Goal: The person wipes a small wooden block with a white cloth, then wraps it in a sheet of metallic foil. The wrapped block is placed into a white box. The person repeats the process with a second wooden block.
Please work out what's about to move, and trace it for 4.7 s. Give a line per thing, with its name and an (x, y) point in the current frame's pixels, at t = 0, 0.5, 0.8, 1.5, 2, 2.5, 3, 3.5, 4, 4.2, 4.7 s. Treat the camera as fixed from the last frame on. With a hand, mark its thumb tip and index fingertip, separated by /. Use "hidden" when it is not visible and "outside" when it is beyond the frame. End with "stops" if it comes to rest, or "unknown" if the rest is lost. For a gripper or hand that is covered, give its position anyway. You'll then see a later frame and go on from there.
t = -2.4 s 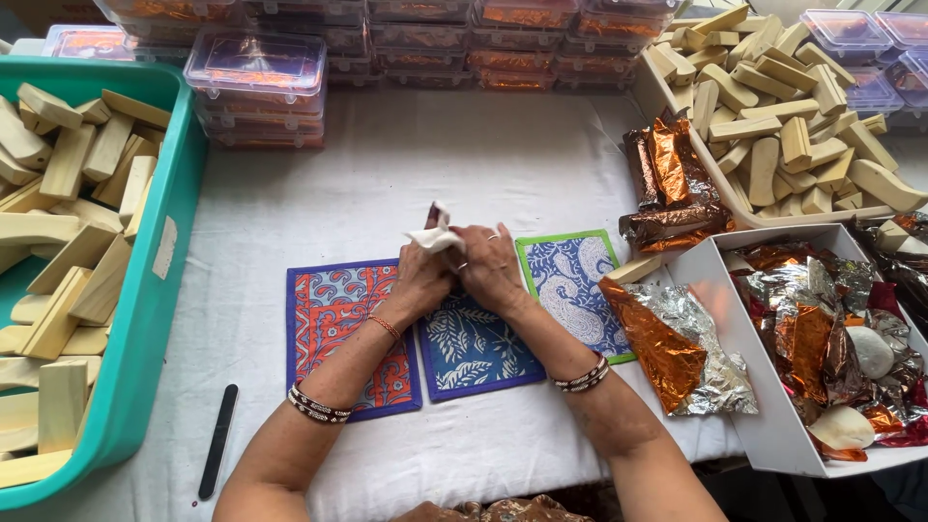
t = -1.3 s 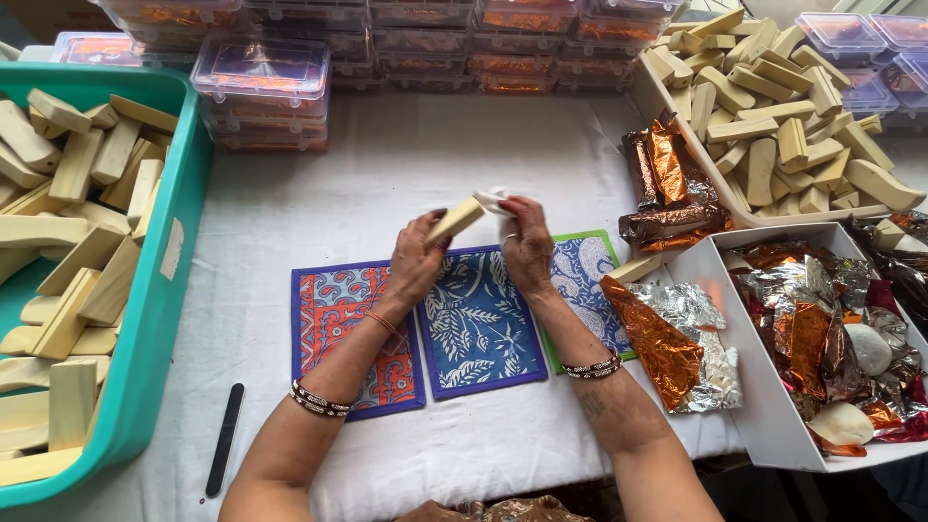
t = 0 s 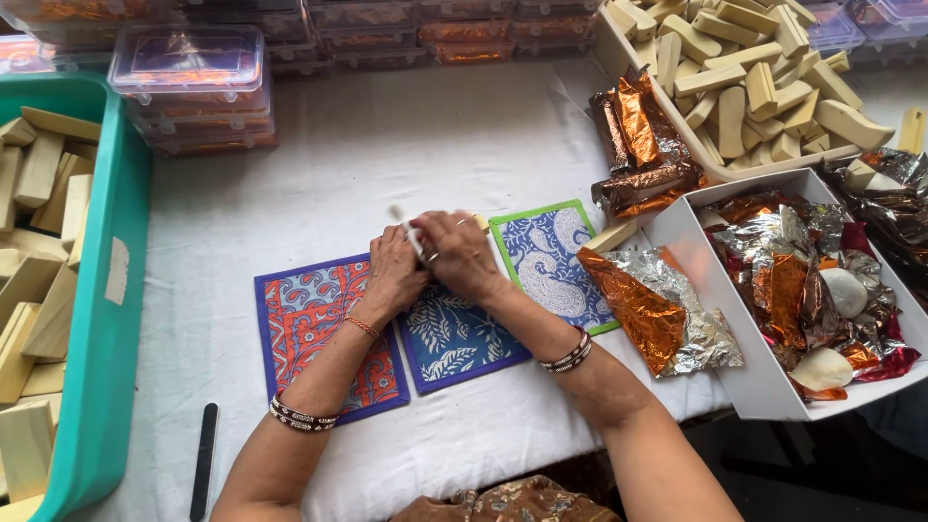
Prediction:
small pale wooden block: (476, 225) (435, 246) (423, 250) (442, 236) (425, 239) (421, 240) (427, 240) (433, 240) (446, 239) (448, 239) (457, 233)
white cloth: (412, 236) (456, 217) (427, 219) (535, 212) (529, 195) stops
left hand: (431, 263)/(427, 238) (441, 262)/(415, 204) (435, 265)/(397, 192) (434, 260)/(403, 192) (420, 253)/(398, 194) (418, 254)/(406, 222) (334, 283)/(325, 241) (424, 255)/(414, 214) (444, 250)/(435, 210) stops
right hand: (419, 241)/(417, 221) (461, 203)/(466, 192) (435, 227)/(437, 221) (465, 200)/(473, 182) (430, 257)/(424, 219) (430, 257)/(417, 223) (438, 253)/(428, 220) (446, 259)/(438, 222) (455, 256)/(446, 218) (455, 255)/(449, 214) (647, 268)/(657, 239)

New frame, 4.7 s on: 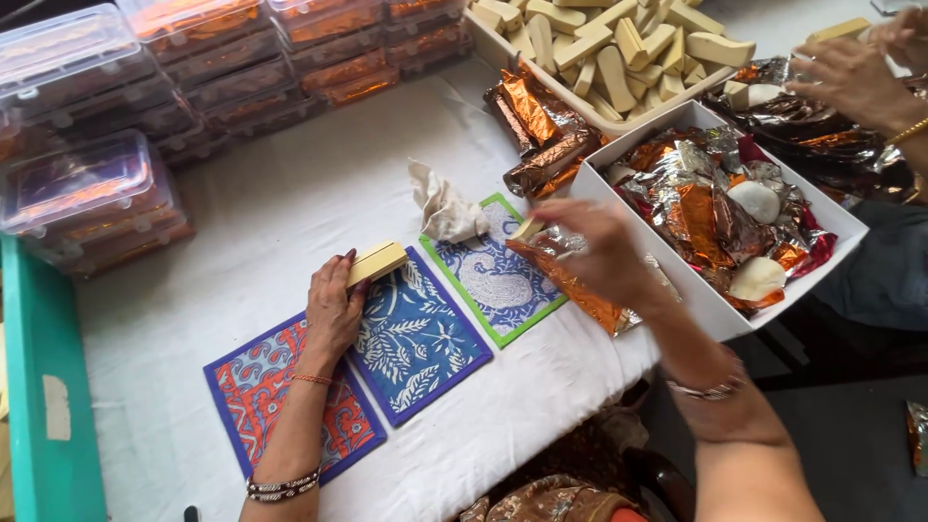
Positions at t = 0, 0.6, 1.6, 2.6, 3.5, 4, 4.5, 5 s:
small pale wooden block: (376, 262) (374, 266) (375, 264) (374, 244) (412, 253) (413, 253) (401, 249) (363, 238)
silver and brown foil sheet: hidden hidden (341, 224) (322, 249) (369, 204) (313, 239) (362, 210) (337, 203)
left hand: (365, 281)/(351, 251) (364, 283)/(348, 254) (368, 286)/(347, 253) (367, 271)/(341, 229) (403, 284)/(399, 244) (394, 282)/(401, 250) (395, 281)/(384, 240) (367, 263)/(336, 233)
right hand: (537, 242)/(536, 213) (776, 212)/(784, 222) (391, 222)/(378, 214) (398, 237)/(390, 225) (416, 215)/(405, 198) (381, 287)/(373, 259) (412, 219)/(403, 204) (413, 234)/(397, 231)

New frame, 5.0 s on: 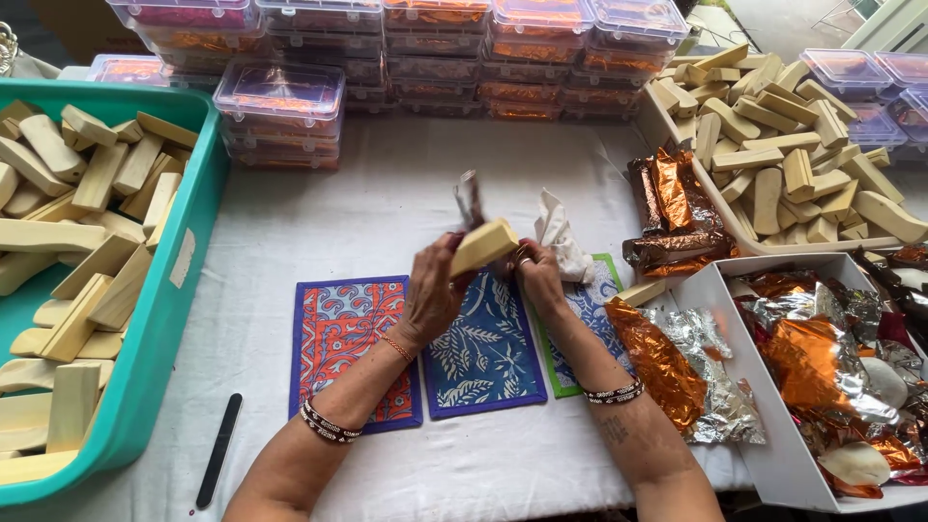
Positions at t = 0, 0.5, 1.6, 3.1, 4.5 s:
small pale wooden block: (483, 248) (488, 254) (469, 270) (524, 224) (472, 271)
silver and brown foil sheet: (471, 206) (456, 237) (491, 211) (482, 231) (502, 221)
left hand: (474, 272)/(463, 233) (472, 273)/(470, 237) (467, 285)/(463, 230) (486, 295)/(481, 281) (462, 274)/(459, 247)
right hand: (519, 262)/(507, 253) (517, 247)/(507, 243) (472, 288)/(469, 249) (520, 235)/(531, 220) (468, 289)/(475, 253)

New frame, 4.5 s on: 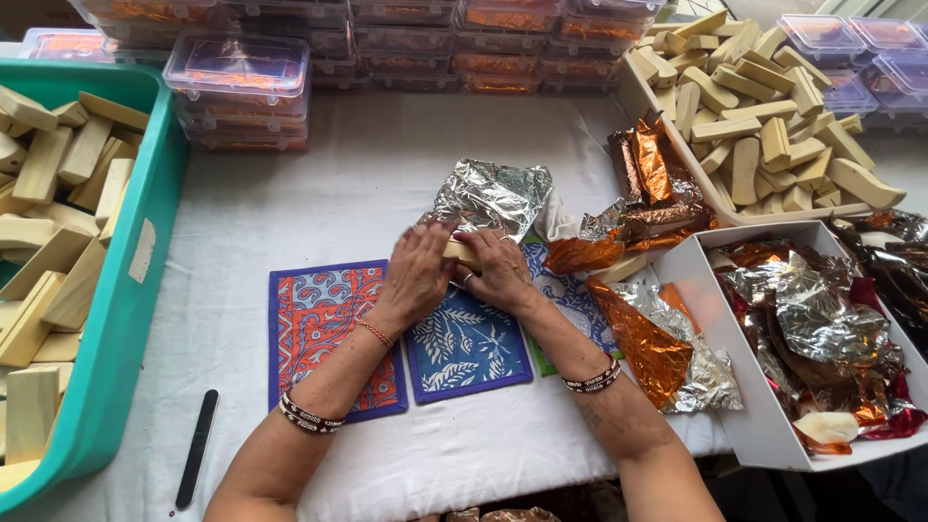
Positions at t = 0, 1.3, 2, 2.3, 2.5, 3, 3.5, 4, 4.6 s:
orange foil piece: (586, 246) (752, 320) (776, 350) (758, 324) (749, 309) (729, 277) (738, 282) (732, 278) (748, 293)
left hand: (452, 257)/(446, 230) (454, 280)/(450, 235) stops
right hand: (457, 272)/(463, 235) (773, 332)/(775, 321) (772, 361)/(805, 357) (761, 347)/(748, 318) (745, 318)/(740, 294) (719, 288)/(713, 274) (728, 291)/(722, 307) (711, 282)/(719, 283) (777, 276)/(784, 268)

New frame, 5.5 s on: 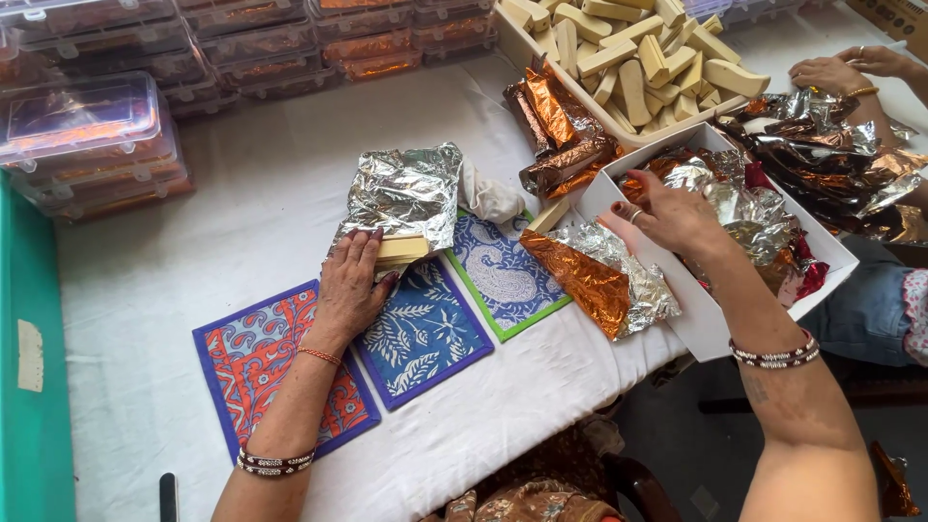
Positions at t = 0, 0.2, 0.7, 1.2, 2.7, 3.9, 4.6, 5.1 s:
silver and orange foil sheet: (599, 277) (599, 277) (595, 276) (578, 270) (579, 273) (579, 271) (603, 266) (601, 266)
right hand: (615, 206)/(634, 175) (631, 200)/(634, 191) (570, 336)/(545, 315) (599, 272)/(599, 263) (593, 268)/(595, 264) (591, 266)/(593, 261) (567, 268)/(557, 269) (551, 331)/(535, 322)

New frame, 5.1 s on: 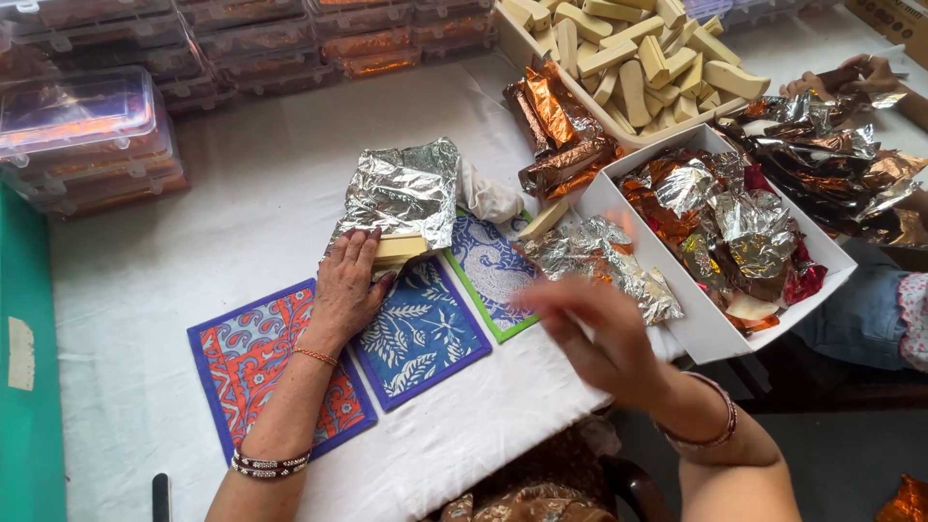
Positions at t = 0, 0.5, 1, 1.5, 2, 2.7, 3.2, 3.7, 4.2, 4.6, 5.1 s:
small pale wooden block: (397, 248) (397, 246) (397, 247) (401, 251) (396, 248) (383, 245) (388, 238) (408, 206) (396, 220) (402, 243) (391, 243)
silver and brown foil sheet: (403, 194) (403, 194) (403, 194) (403, 194) (403, 194) (403, 194) (403, 194) (402, 185) (376, 190) (374, 192) (368, 196)
left hand: (391, 276)/(375, 229) (392, 274)/(375, 227) (391, 275)/(375, 228) (394, 274)/(375, 229) (383, 268)/(372, 229) (382, 272)/(366, 226) (378, 270)/(358, 224) (366, 260)/(371, 231) (385, 271)/(387, 265) (381, 275)/(384, 248) (371, 271)/(374, 232)
right hand: (550, 330)/(533, 322) (524, 347)/(527, 322) (590, 269)/(591, 262) (593, 255)/(601, 254) (452, 339)/(442, 346) (400, 257)/(385, 223) (401, 259)/(401, 225) (417, 223)/(428, 198) (409, 235)/(415, 203) (411, 263)/(400, 227) (405, 253)/(397, 227)

